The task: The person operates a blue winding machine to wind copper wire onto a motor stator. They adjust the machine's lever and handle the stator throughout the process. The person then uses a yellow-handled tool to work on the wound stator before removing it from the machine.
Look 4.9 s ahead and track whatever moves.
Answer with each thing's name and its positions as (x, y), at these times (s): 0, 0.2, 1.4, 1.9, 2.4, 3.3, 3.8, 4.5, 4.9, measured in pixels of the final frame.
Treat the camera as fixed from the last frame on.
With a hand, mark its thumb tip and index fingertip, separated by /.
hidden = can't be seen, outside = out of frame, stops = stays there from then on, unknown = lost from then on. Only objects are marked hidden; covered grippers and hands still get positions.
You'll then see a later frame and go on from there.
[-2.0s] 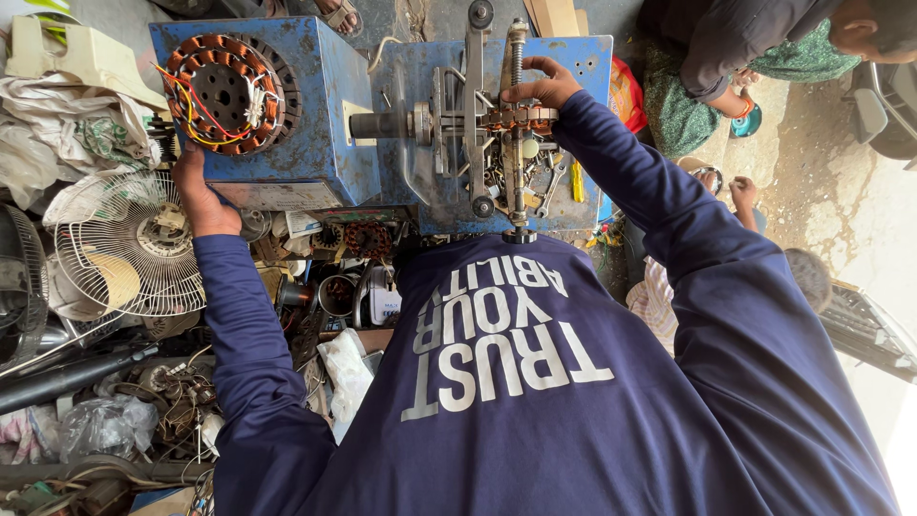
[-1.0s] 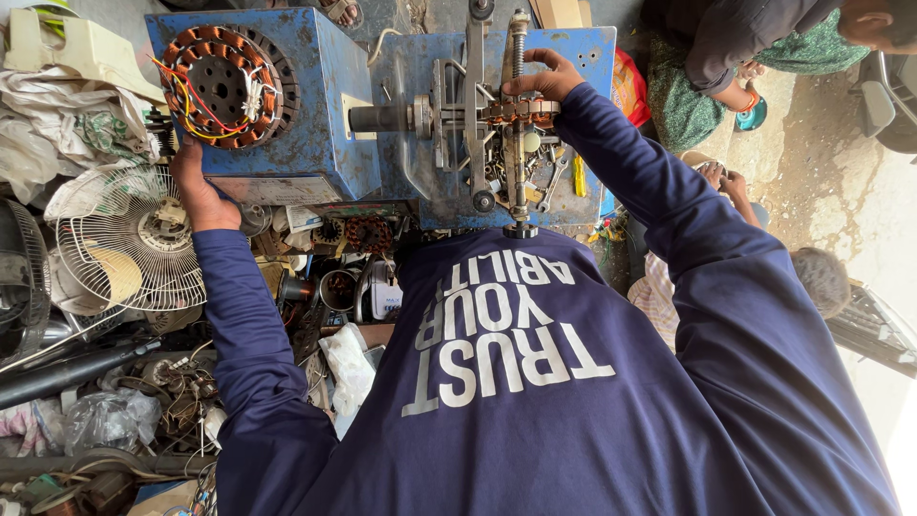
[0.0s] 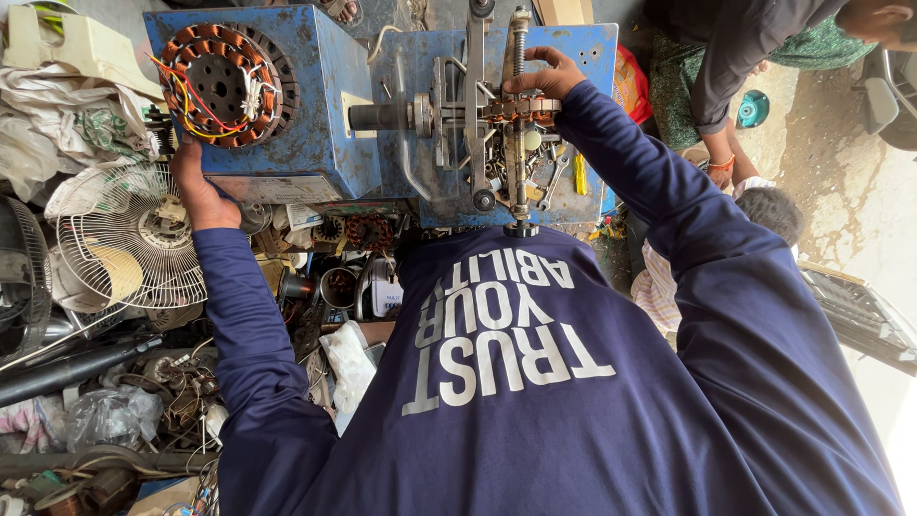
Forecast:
right hand: (514, 89)/(526, 57) (511, 88)/(524, 55) (513, 89)/(524, 51) (512, 90)/(523, 50) (513, 89)/(524, 50) (512, 86)/(525, 46) (515, 79)/(528, 40) (531, 82)/(536, 48) (517, 89)/(526, 54)

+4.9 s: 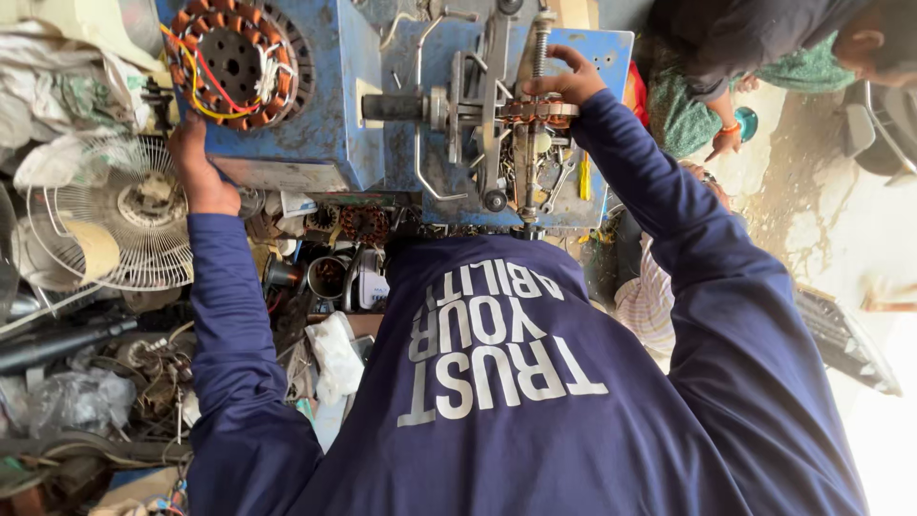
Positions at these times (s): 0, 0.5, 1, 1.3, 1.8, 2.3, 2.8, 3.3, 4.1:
copper-wound motor stator without lead wires: (539, 110) (538, 116) (550, 168) (550, 168) (550, 168) (554, 111) (602, 122) (605, 101) (603, 93)
left hand: (193, 122)/(204, 103) (181, 104)/(176, 104) (413, 27)/outside (443, 64)/(420, 21) (756, 483)/(798, 474) (570, 113)/(571, 89) (620, 73)/(628, 64) (579, 86)/(573, 86) (587, 97)/(576, 92)
right hand: (533, 91)/(542, 57) (561, 53)/(565, 41) (333, 461)/(325, 412) (409, 486)/(393, 472) outside/(723, 5) (516, 127)/(557, 100) (596, 137)/(634, 102) (620, 128)/(614, 106) (573, 133)/(615, 101)

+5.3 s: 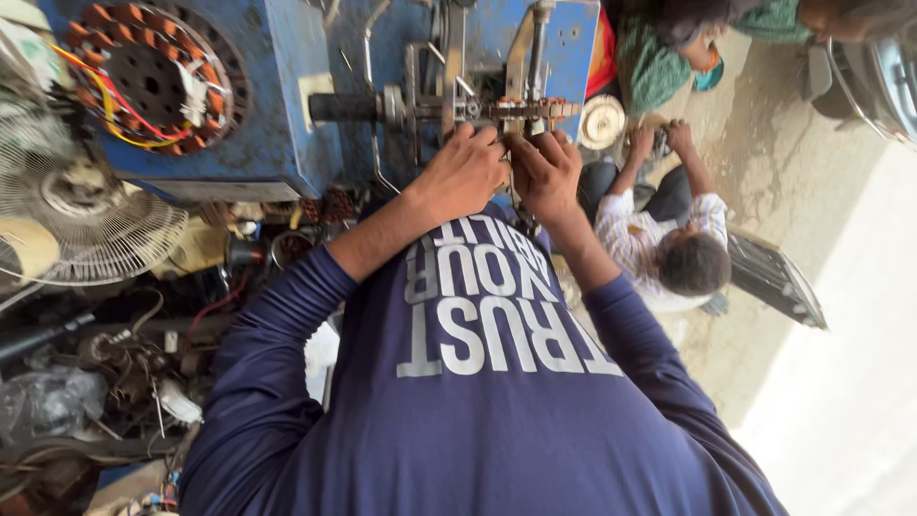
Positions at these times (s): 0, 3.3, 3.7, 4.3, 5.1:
copper-wound motor stator without lead wires: (534, 109) (477, 136) (481, 119) (493, 115) (495, 124)
right hand: (525, 138)/(523, 122) (496, 106)/(484, 92) (531, 59)/(513, 43) (503, 105)/(500, 85) (494, 111)/(493, 101)

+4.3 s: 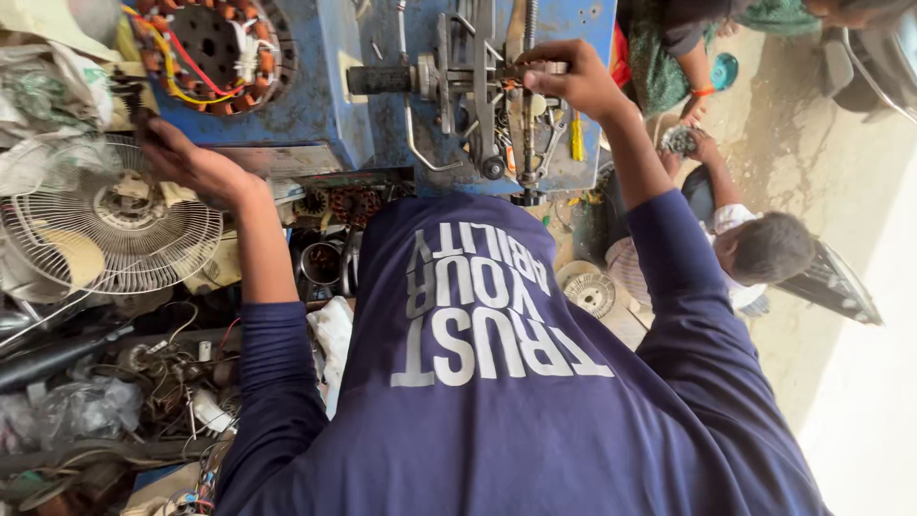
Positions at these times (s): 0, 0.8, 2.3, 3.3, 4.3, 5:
copper-wound motor stator without lead wires: (529, 73) (527, 86) (521, 65) (549, 71) (529, 66) (528, 68)
left hand: (154, 134)/(139, 132) (154, 130)/(142, 125) (116, 125)/(128, 120) (149, 165)/(150, 176) (404, 171)/(399, 183) (415, 150)/(406, 166)
right hand: (534, 78)/(531, 63) (527, 83)/(524, 77) (532, 60)/(525, 55) (534, 39)/(537, 44) (530, 45)/(527, 48) (531, 46)/(528, 46)

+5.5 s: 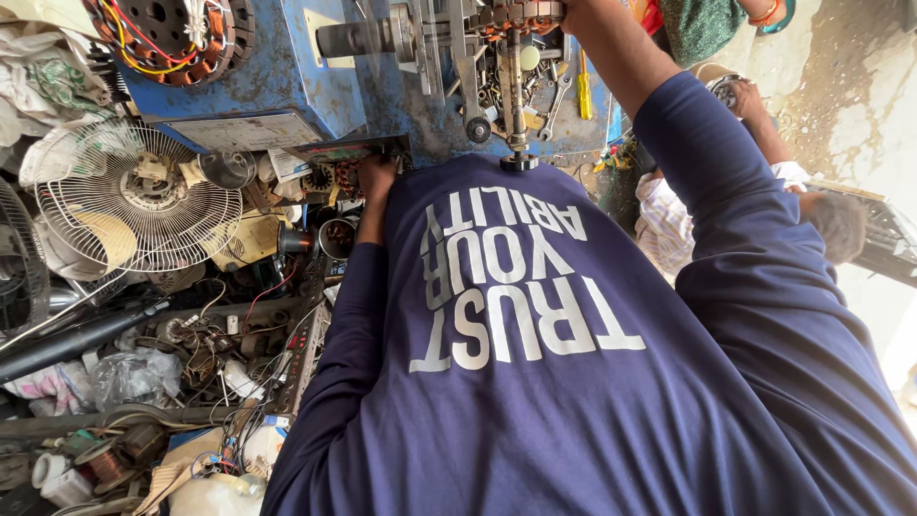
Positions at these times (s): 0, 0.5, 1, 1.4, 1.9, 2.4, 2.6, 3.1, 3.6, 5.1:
left hand: (395, 147)/(391, 159) (219, 175)/(221, 172) (140, 87)/(142, 74) (150, 87)/(152, 67) (147, 85)/(149, 62) (137, 86)/(142, 68) (138, 82)/(151, 58) stops

